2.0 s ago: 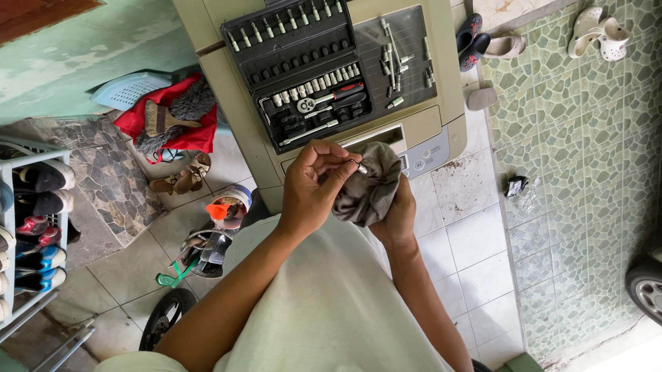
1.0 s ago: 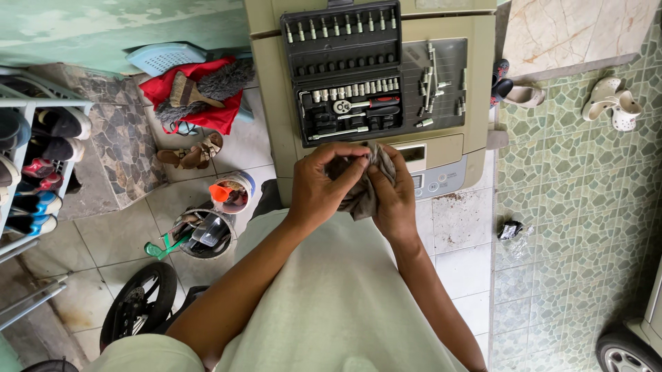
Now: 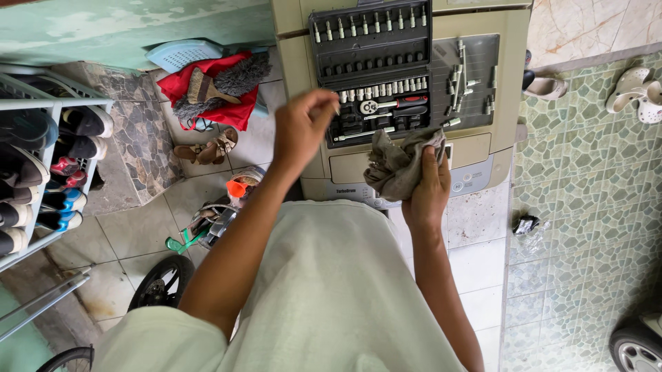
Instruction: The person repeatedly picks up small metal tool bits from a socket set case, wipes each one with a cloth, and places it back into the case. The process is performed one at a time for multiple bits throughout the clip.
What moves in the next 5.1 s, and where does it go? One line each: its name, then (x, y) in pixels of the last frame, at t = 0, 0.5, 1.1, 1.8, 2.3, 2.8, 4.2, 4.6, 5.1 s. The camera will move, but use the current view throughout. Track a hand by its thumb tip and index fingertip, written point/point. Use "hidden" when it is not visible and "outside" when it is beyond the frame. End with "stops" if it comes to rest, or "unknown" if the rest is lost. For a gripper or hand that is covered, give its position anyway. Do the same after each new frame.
gray-brown cloth: (401, 165) (390, 157) (404, 162) (426, 176) (494, 192) (514, 176) (473, 204) (452, 193) (395, 188)
small silver socket bit: (336, 106) (327, 82) (317, 57) (317, 68) stops
small silver socket bit: (461, 46) (461, 46) (461, 46) (461, 46) (472, 70) (484, 95) (463, 192) (439, 176) (409, 158)
left hand: (338, 104)/(337, 97) (328, 56)/(324, 50) (321, 61)/(308, 47) (415, 76)/(417, 66) (466, 37)/(473, 35) (489, 112)/(488, 99) (478, 199)/(472, 196) (454, 189)/(448, 189) (398, 162)/(392, 163)
right hand: (432, 149)/(420, 141) (422, 142)/(411, 133) (434, 146)/(423, 137) (455, 168)/(449, 154) (520, 185)/(513, 175) (542, 172)/(530, 156) (484, 190)/(467, 180) (453, 190)/(448, 181) (409, 170)/(390, 162)

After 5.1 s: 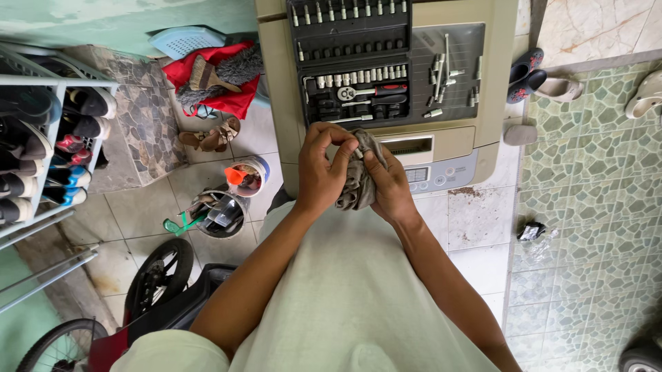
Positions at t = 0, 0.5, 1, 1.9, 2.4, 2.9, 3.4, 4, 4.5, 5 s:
gray-brown cloth: (358, 172) (343, 142) (372, 153) (396, 173) (455, 185) (488, 186) (503, 158) (391, 178) (361, 181) (343, 170)
small silver socket bit: (380, 143) (351, 122) (332, 47) (340, 53) stops
small silver socket bit: (472, 99) (472, 99) (472, 99) (472, 99) (472, 99) (472, 99) (471, 151) hidden hidden hidden
left hand: (356, 142)/(351, 143) (337, 103)/(339, 107) (333, 33)/(326, 32) (393, 90)/(391, 81) (476, 113)/(477, 94) (491, 113)/(496, 93) (496, 157)/(492, 137) (385, 175)/(383, 171) (358, 170)/(354, 166) (334, 149)/(335, 144)
right hand: (371, 153)/(355, 145) (368, 122)/(355, 112) (401, 141)/(392, 132) (423, 160)/(419, 154) (481, 175)/(473, 166) (514, 177)/(507, 169) (530, 162)/(521, 146) (396, 170)/(394, 164) (370, 174)/(369, 159) (354, 168)/(355, 152)

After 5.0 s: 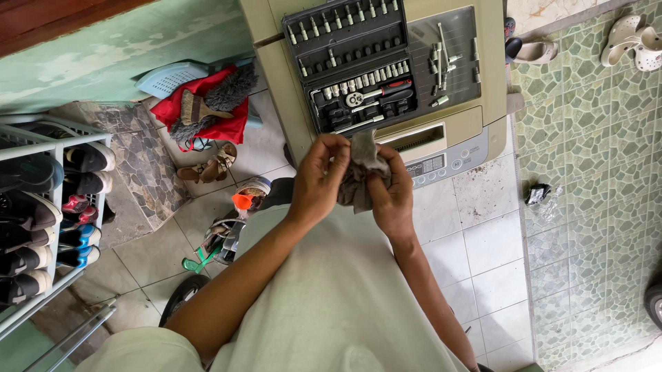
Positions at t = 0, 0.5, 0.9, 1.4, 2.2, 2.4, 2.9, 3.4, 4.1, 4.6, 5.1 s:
gray-brown cloth: (362, 170) (369, 166) (369, 168) (358, 174) (372, 154) (387, 155) (385, 155) (402, 160) (482, 168) (501, 159) (504, 153)
small silver socket bit: hidden hidden hidden hidden (327, 128) (313, 76) (310, 65) stops
small silver socket bit: (434, 90) (434, 90) (434, 90) (434, 90) (434, 90) (434, 90) (434, 90) (434, 90) (434, 90) (434, 90) (442, 75)
left hand: (352, 152)/(352, 147) (359, 173)/(355, 155) (368, 161)/(362, 153) (359, 157)/(351, 153) (346, 121)/(340, 119) (309, 66)/(304, 66) (314, 51)/(309, 50) (324, 56)/(326, 48) (490, 64)/(481, 49) (448, 61)/(448, 50) (461, 76)/(459, 72)
right hand: (374, 167)/(371, 150) (364, 160)/(368, 159) (392, 153)/(372, 143) (367, 154)/(354, 156) (389, 136)/(381, 136) (409, 137)/(397, 133) (410, 139)/(398, 134) (429, 150)/(427, 143) (505, 160)/(498, 152) (525, 151)/(519, 145) (527, 145)/(520, 134)

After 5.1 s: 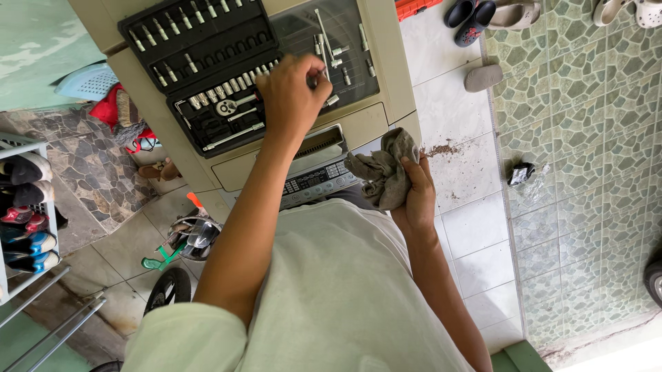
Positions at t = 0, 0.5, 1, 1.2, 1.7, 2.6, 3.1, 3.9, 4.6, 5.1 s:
gray-brown cloth: (383, 169) (330, 177) (267, 220) (233, 227) (173, 250) (178, 241) (185, 227) (188, 208) (182, 200) (161, 206)
small silver socket bit: (319, 76) hidden hidden hidden hidden hidden hidden (181, 189) (180, 178) hidden
left hand: (324, 81)/(320, 76) (318, 184)/(317, 177) (247, 219)/(241, 213) (211, 223)/(201, 215) (145, 236)/(136, 220) (154, 242)/(142, 228) (156, 230)/(143, 217) (145, 207)/(144, 195) (137, 197)/(134, 186) (123, 208)/(109, 208)
right hand: (406, 161)/(403, 147) (340, 184)/(343, 160) (274, 206)/(264, 199) (233, 220)/(231, 210) (179, 236)/(172, 218) (169, 235)/(178, 229) (177, 214)/(180, 205) (195, 196)/(184, 187) (195, 186)/(181, 174) (160, 197)/(173, 188)

